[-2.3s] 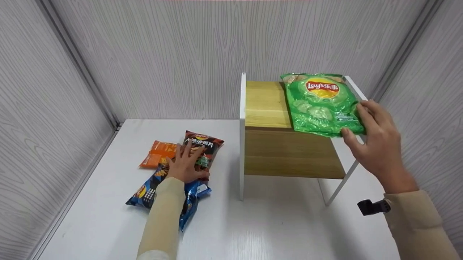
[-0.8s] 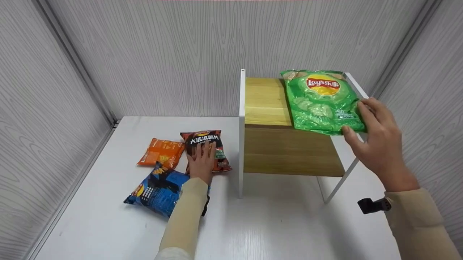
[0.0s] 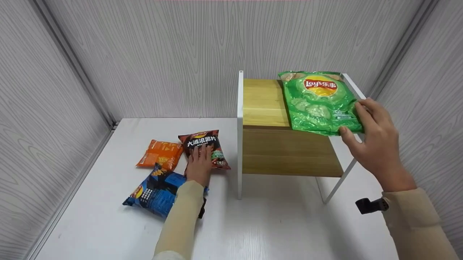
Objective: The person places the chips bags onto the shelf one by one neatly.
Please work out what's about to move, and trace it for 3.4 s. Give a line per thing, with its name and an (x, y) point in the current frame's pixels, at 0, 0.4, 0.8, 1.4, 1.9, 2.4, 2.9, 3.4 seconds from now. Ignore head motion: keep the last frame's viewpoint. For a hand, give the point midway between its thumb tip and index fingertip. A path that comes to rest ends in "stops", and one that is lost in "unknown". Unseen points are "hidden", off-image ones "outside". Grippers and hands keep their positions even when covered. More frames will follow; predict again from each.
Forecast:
red and black chips bag: (204, 150) (203, 148) (205, 142) (204, 137) (202, 125) (204, 108) (206, 87) (221, 66)
left hand: (206, 153) (202, 151) (201, 146) (199, 139) (192, 127) (190, 111) (188, 92) (202, 72)

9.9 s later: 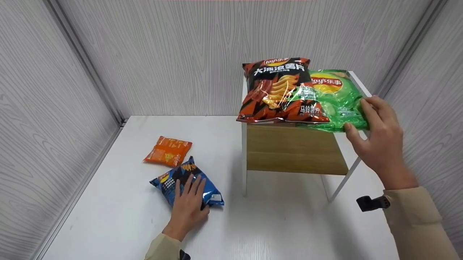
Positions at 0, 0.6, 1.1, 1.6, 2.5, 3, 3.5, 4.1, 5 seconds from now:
blue and black chips bag: (187, 187) (202, 178) (205, 170) (198, 169) (196, 175) stops
left hand: (204, 189) (211, 182) (205, 173) (186, 166) (177, 181) (170, 171) (201, 168) (207, 187) (200, 182)

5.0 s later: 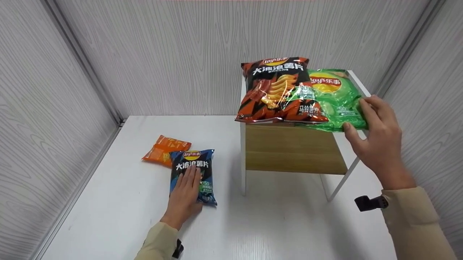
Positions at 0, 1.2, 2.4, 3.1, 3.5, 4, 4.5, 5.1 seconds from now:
blue and black chips bag: (192, 177) (193, 177) (193, 166) (193, 170) (195, 177) (205, 188) (228, 195) (246, 199)
left hand: (199, 182) (193, 177) (187, 167) (178, 173) (177, 179) (186, 191) (213, 197) (231, 202)

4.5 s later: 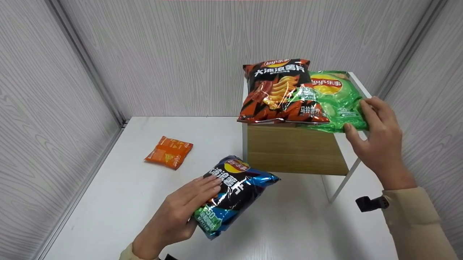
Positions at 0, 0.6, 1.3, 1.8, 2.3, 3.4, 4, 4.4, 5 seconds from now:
blue and black chips bag: (230, 194) (248, 199) (268, 200) (281, 182) (291, 171) (302, 154) (311, 152) (316, 150) (319, 148)
left hand: (215, 197) (233, 202) (251, 205) (268, 184) (281, 169) (305, 159) (320, 156) (324, 153) (329, 151)

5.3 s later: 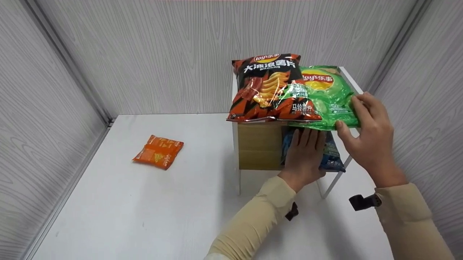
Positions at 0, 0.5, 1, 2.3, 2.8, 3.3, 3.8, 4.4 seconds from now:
left hand: (321, 146) (322, 141) (326, 142) (287, 182) (253, 188) (211, 170) (183, 153) (171, 154)

